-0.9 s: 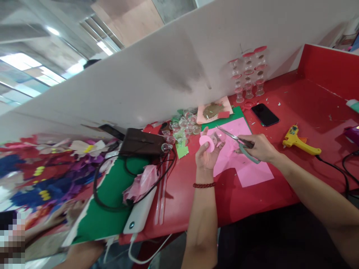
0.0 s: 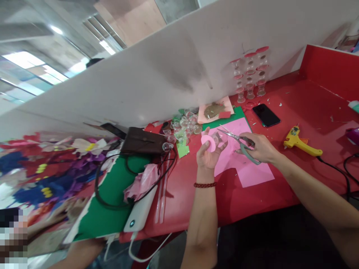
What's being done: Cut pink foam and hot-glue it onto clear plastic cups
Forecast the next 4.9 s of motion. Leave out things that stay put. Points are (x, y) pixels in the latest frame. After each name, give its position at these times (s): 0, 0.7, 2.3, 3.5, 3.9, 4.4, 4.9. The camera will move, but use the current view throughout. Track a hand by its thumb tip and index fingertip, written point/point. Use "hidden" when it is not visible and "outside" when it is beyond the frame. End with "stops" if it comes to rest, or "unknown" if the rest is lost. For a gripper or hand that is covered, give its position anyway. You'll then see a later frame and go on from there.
left hand: (209, 139)/(209, 129) (212, 142)/(210, 127) (210, 141)/(206, 127) (214, 145)/(207, 124) stops
right hand: (237, 150)/(239, 141) (236, 149)/(240, 145) (237, 147)/(241, 142) (236, 150)/(240, 145) (236, 150)/(245, 149) (236, 150)/(245, 149) (237, 150)/(240, 142)

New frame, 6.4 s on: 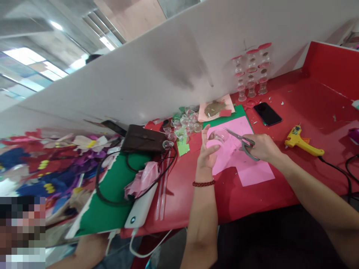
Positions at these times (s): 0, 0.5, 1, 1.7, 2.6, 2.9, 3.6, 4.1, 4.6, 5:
grey-handled scissors: (243, 142) (243, 142) (243, 147) (245, 151) stops
clear plastic hourglass with pink foam ends: (217, 140) (221, 140) (224, 140) (237, 144) (235, 149) (235, 146) (239, 137) (236, 138) (243, 142) (236, 137)
left hand: (219, 145)/(207, 123) (220, 136)/(217, 128) (223, 134)/(221, 132) (234, 134)/(238, 136) (225, 131)/(232, 133) (218, 130)/(231, 133) (243, 148)/(235, 129) (242, 142)/(235, 136) (247, 147)/(242, 137) (238, 140)/(233, 135)
right hand: (242, 146)/(246, 146) (245, 146)/(242, 139) (247, 150)/(243, 145) (238, 147)/(232, 134) (236, 152)/(232, 128) (238, 149)/(231, 133) (247, 123)/(240, 137) (243, 131)/(242, 133) (239, 142)/(243, 137) (239, 142)/(241, 130)

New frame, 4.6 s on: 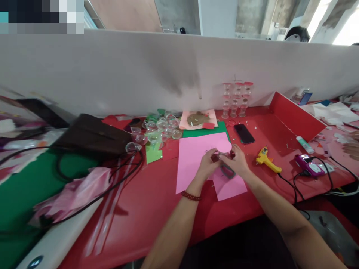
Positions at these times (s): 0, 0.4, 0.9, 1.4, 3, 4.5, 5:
clear plastic hourglass with pink foam ends: (223, 155) (218, 150) (206, 149) (202, 147) hidden (206, 147) (206, 146)
black smartphone: (244, 134) (244, 134) (244, 134) (244, 134) (252, 154) (247, 134) (249, 135)
left hand: (227, 161)/(223, 151) (219, 154)/(214, 148) (215, 149)/(209, 145) (211, 147)/(205, 143) unknown
right hand: (220, 155)/(224, 151) (220, 155)/(223, 145) (267, 164)/(267, 157) (258, 147)/(257, 142) (249, 167)/(257, 152) (243, 140)/(249, 134) (226, 120)/(230, 117)

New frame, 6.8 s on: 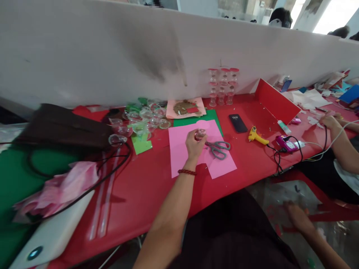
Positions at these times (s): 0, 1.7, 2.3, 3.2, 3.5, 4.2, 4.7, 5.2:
grey-handled scissors: (215, 148) (215, 148) (215, 148) (214, 136) (222, 132) (223, 133) (231, 134) (231, 134)
clear plastic hourglass with pink foam ends: (200, 133) (222, 103) stops
pink foam sheet: (201, 149) (201, 149) (201, 149) (201, 149) (202, 147) (188, 148) (197, 138) (198, 137)
left hand: (205, 136)/(199, 130) (204, 138)/(197, 129) (171, 134)/(168, 131) (202, 158)/(200, 152) (181, 152)/(171, 150) (160, 160)/(159, 157) (171, 146)/(171, 144) (193, 175)/(191, 166)
right hand: (283, 208)/(281, 208) (219, 106)/(225, 102) (194, 147)/(188, 135) (213, 139)/(213, 133) (221, 137)/(220, 132) (224, 137)/(224, 132) (219, 132)/(219, 128) (218, 133)/(219, 135)

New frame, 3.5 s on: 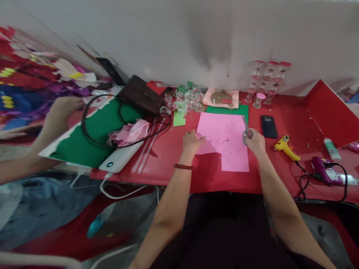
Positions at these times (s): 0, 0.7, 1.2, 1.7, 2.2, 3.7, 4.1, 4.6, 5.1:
grey-handled scissors: (247, 131) (247, 132) (253, 135) stops
pink foam sheet: (223, 138) (211, 135) (222, 128) (222, 128) (224, 127) (180, 135) (218, 134) (217, 137) (216, 137)
left hand: (205, 136)/(198, 132) (187, 137)/(187, 134) (198, 128)/(199, 127) (207, 160)/(208, 152) (217, 162)/(217, 153) (148, 157)/(154, 159) (179, 144)/(185, 136) (159, 179)/(158, 183) (176, 126)/(178, 118)
right hand: (245, 136)/(246, 130) (248, 136)/(250, 132) (244, 129)/(246, 126) (243, 130)/(243, 132) (245, 129)/(246, 131) (216, 141)/(218, 145) (241, 131)/(240, 131) (234, 136)/(236, 129) (228, 141)/(227, 138)

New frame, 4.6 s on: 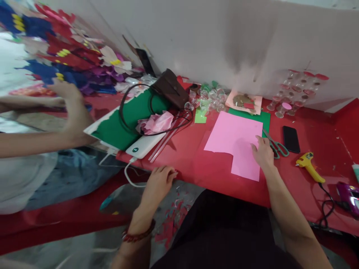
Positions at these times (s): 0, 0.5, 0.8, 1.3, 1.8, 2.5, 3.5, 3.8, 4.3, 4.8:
clear plastic cup with green foam remnants: hidden hidden (203, 104) (242, 129) (250, 138) (247, 142) (247, 141) (246, 145) (248, 143) (245, 143)
left hand: (176, 173)/(175, 176) (198, 123)/(201, 117) (207, 113)/(205, 108) (241, 124)/(244, 123) (248, 134)/(249, 132) (254, 143)/(251, 139) (254, 142)/(250, 137) (249, 140)/(246, 141) (218, 153)/(216, 155) (197, 178)/(203, 174)
right hand: (254, 144)/(256, 137) (246, 147)/(245, 144) (246, 147)/(244, 145) (250, 141)/(250, 138) (247, 141)/(252, 133) (254, 144)/(250, 143) (253, 144)/(250, 141) (251, 146)/(246, 144) (253, 143)/(249, 140) (250, 143)/(248, 139)

